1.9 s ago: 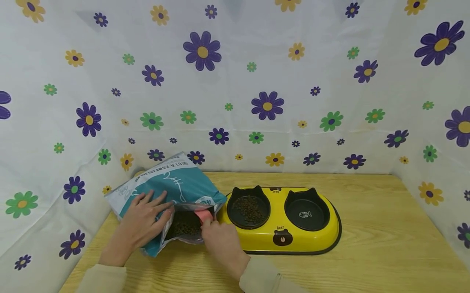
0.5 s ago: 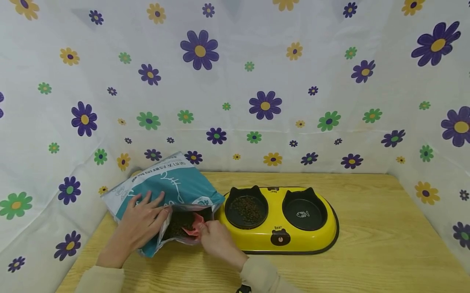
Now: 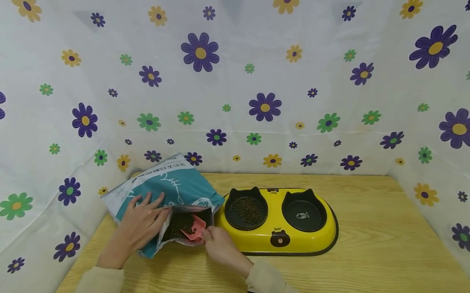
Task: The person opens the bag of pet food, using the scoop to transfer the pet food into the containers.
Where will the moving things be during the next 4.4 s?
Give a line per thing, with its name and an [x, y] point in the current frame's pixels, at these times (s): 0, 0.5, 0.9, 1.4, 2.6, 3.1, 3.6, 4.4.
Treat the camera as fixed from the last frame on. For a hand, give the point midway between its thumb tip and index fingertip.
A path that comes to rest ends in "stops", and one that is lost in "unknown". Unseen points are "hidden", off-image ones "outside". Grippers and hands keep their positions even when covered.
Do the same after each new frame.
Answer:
pink plastic scoop: [195, 229] [198, 229] [197, 228] [216, 224] [253, 210] [252, 211] [256, 203] [256, 201]
right hand: [197, 231] [202, 235] [204, 236] [221, 233] [251, 218] [251, 220] [257, 217] [257, 216]

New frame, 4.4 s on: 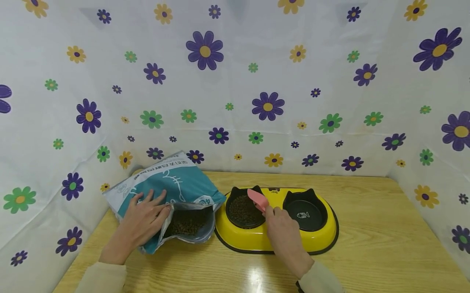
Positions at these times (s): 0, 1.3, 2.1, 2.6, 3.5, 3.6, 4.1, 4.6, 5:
pink plastic scoop: [258, 200] [242, 207] [209, 226] [208, 226] [200, 226] stops
right hand: [258, 215] [245, 218] [213, 231] [210, 229] [199, 227] [201, 227] [203, 227] [205, 230] [204, 233]

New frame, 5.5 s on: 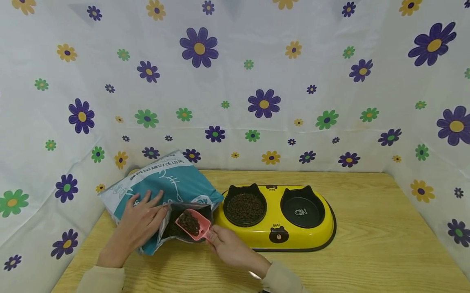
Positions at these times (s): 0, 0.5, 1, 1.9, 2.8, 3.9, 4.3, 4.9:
pink plastic scoop: [194, 225] [204, 219] [231, 210] [255, 202] [257, 202] [256, 197] [260, 196] [256, 197]
right hand: [202, 232] [212, 228] [234, 219] [255, 210] [256, 212] [258, 211] stops

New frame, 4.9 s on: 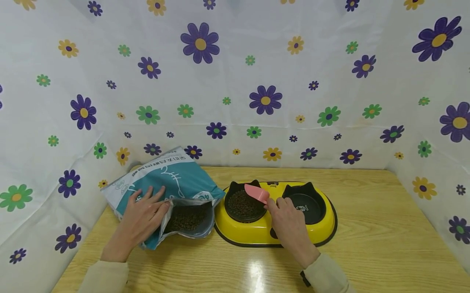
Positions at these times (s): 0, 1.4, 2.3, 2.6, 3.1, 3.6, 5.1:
pink plastic scoop: [257, 194] [227, 218] [207, 227] [205, 225] [199, 226] [196, 226] [202, 223]
right hand: [259, 204] [236, 224] [215, 227] [210, 223] [204, 224] [201, 227] [206, 227]

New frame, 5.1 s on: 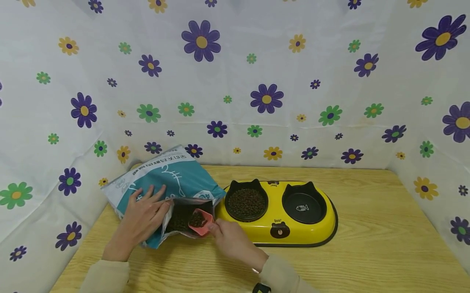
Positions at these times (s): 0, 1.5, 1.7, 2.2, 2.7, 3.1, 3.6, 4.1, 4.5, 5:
pink plastic scoop: [202, 222] [247, 197] [254, 194] [256, 194] [251, 196] [255, 193] [261, 188] [236, 211] [217, 221] [203, 220]
right hand: [206, 226] [250, 208] [256, 206] [259, 205] [255, 208] [261, 206] [263, 201] [242, 217] [225, 225] [210, 222]

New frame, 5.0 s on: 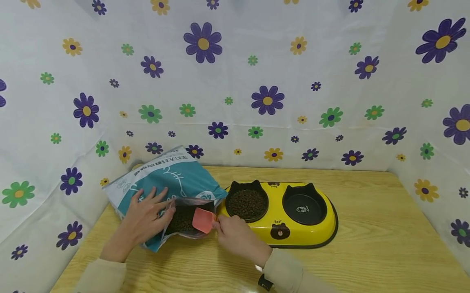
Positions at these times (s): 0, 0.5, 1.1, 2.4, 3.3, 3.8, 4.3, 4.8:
pink plastic scoop: [203, 221] [203, 217] [204, 213] [199, 221] [208, 213] [240, 197] [254, 200] [256, 200]
left hand: [172, 199] [173, 188] [173, 188] [174, 190] [175, 192] stops
right hand: [210, 223] [209, 223] [206, 223] [202, 224] [217, 221] [243, 207] [257, 208] [257, 206]

